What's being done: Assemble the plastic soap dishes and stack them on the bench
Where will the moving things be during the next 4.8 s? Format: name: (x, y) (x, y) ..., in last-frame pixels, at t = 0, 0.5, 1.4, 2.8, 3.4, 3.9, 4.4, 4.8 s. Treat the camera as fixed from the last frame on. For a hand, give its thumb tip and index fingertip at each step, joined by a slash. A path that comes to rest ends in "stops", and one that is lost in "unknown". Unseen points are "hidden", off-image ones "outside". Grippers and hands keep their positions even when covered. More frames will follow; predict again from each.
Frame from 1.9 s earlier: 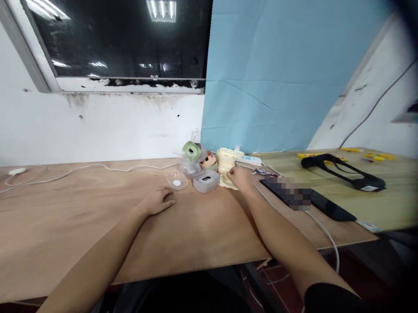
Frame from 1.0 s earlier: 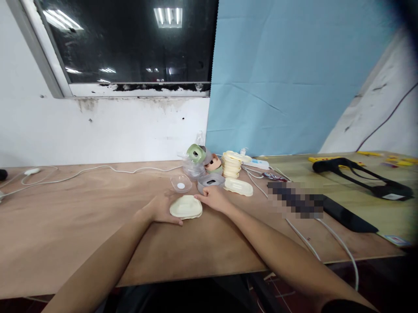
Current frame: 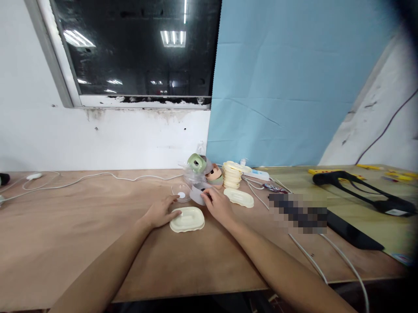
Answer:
cream soap dish base: (187, 219) (187, 220) (186, 225) (186, 225) (186, 225) (186, 225) (186, 224) (178, 220)
gray slotted soap dish insert: (201, 193) (208, 195) (185, 213) (185, 218) (185, 212) (186, 215) (186, 214) (179, 211)
clear plastic lid: (181, 192) (181, 192) (181, 192) (173, 197) (168, 184) (185, 201) (185, 207) (179, 205)
left hand: (180, 212)/(180, 196) (180, 212)/(180, 202) (180, 202)/(183, 204) (164, 203)/(167, 207) (159, 188)/(158, 190) (171, 191)/(174, 200) (176, 199)/(179, 204) (165, 192)/(167, 192)
right hand: (204, 194)/(203, 195) (206, 194)/(206, 195) (197, 202)/(205, 210) (198, 213)/(203, 216) (195, 204)/(198, 205) (197, 196)/(203, 206) (196, 201)/(204, 213) (192, 218)/(202, 222)

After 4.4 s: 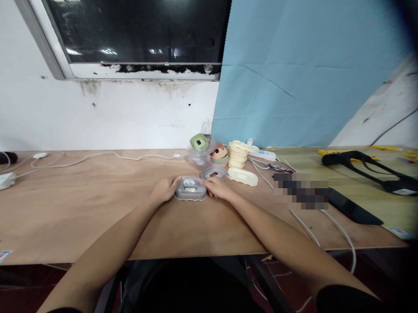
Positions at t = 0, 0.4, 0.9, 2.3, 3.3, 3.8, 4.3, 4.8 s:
cream soap dish base: (191, 199) (183, 196) hidden (107, 178) stops
cream soap dish base: (243, 177) (243, 177) (243, 177) (243, 177) (188, 196) (188, 203) stops
gray slotted soap dish insert: (191, 191) (183, 188) (186, 187) (107, 172) stops
gray slotted soap dish insert: (214, 174) (214, 174) (210, 177) (205, 178) (167, 173) (192, 177) (186, 188) (187, 194)
clear plastic lid: (190, 184) (183, 182) (181, 179) (106, 166) stops
left hand: (181, 178)/(183, 182) (170, 170)/(171, 171) (194, 197)/(198, 185) (185, 194)/(184, 175) (166, 179)/(164, 179) (181, 182)/(183, 176) (180, 182)/(179, 186) (181, 181)/(182, 185)
right hand: (200, 180)/(208, 191) (196, 195)/(206, 198) (210, 173)/(213, 178) (208, 179)/(214, 177) (192, 206)/(186, 195) (200, 182)/(199, 167) (197, 180)/(204, 190) (198, 185)/(204, 193)

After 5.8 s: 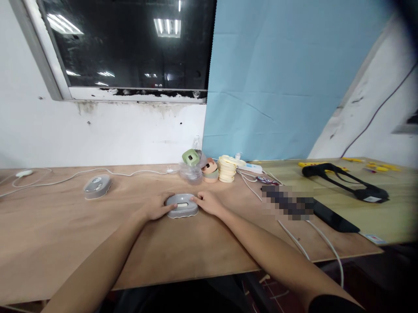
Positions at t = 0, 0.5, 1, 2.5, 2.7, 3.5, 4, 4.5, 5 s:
cream soap dish base: (182, 216) (175, 213) (165, 205) (174, 209) (174, 209) (171, 207) (139, 194) (137, 189) hidden
gray slotted soap dish insert: (182, 205) (176, 204) (166, 197) (174, 201) (174, 201) (171, 200) (138, 187) (134, 184) (126, 183)
clear plastic lid: (171, 170) (171, 170) (167, 177) (175, 189) (174, 193) (171, 194) (139, 182) (133, 178) (125, 178)
left hand: (176, 204)/(175, 194) (164, 200)/(169, 194) (157, 192)/(155, 188) (166, 187)/(164, 179) (165, 189)/(164, 185) (160, 188)/(163, 189) (127, 183)/(130, 181) (133, 184)/(125, 179) (125, 181)/(117, 182)
right hand: (192, 197)/(202, 204) (168, 182)/(170, 182) (168, 179)/(167, 176) (186, 186)/(187, 181) (184, 189)/(183, 185) (181, 193)/(182, 195) (180, 204)/(180, 199) (181, 204)/(181, 200) (210, 175)/(207, 173)

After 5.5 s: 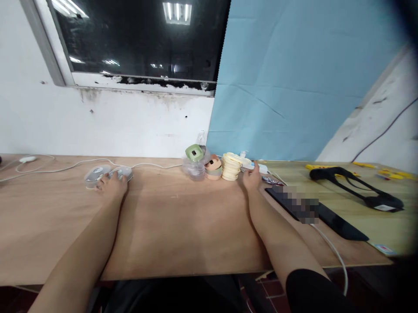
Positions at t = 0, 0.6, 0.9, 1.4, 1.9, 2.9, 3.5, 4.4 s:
gray slotted soap dish insert: (125, 175) (124, 175) (117, 181) stops
cream soap dish base: (238, 159) (247, 156) (215, 161) (172, 177) (176, 196) (181, 207) (180, 203) (179, 204)
green slotted soap dish insert: (195, 153) (195, 153) (195, 153) (195, 153) (193, 154) (184, 187) (193, 176) (179, 190)
left hand: (125, 176)/(118, 174) (128, 176)/(115, 171) (154, 179)/(147, 163) (163, 180)/(163, 175) (166, 186)/(162, 190) (177, 198)/(172, 182) (178, 211)/(177, 184) (174, 203)/(170, 180)
right hand: (247, 172)/(255, 163) (246, 167)/(250, 166) (217, 173)/(218, 170) (199, 177)/(197, 170) (202, 157)/(196, 153) (192, 184)/(193, 187) (199, 178)/(198, 181) unknown

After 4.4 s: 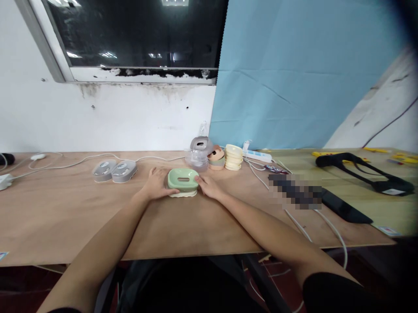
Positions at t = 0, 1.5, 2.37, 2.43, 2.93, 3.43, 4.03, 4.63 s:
clear plastic lid: hidden (198, 157) (199, 156) (198, 155) (201, 150) (202, 146) (183, 170) (182, 178)
left hand: (178, 192)/(174, 171) (179, 196)/(175, 175) (179, 196)/(174, 175) (179, 196)/(174, 175) (179, 196)/(175, 175) (179, 196)/(174, 174) (172, 175)/(170, 164) (171, 175)/(165, 185)

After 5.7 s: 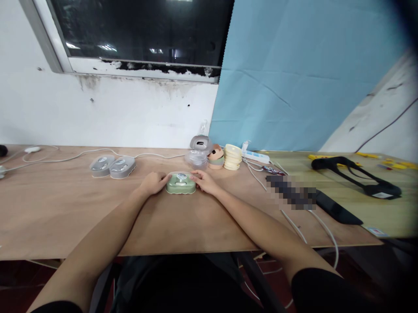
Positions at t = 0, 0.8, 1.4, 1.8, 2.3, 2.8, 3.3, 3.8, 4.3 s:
cream soap dish base: (180, 192) (180, 191) (172, 196) (169, 192) (166, 187) (168, 191) (173, 192) stops
green slotted soap dish insert: (180, 184) (180, 184) (172, 185) (175, 183) (166, 179) (168, 181) (173, 182) stops
clear plastic lid: (181, 178) (180, 177) (172, 179) (170, 173) (165, 172) (168, 175) (172, 174) stops
left hand: (171, 175)/(164, 185) (171, 174)/(166, 181) (165, 167)/(163, 161) (183, 188)/(185, 181) (166, 174)/(167, 168) (165, 168)/(167, 166) (174, 177)/(172, 171) (178, 192)/(176, 172) (177, 189)/(175, 171)
right hand: (190, 176)/(190, 174) (191, 178)/(190, 175) (188, 187)/(186, 179) (188, 187)/(187, 182) stops

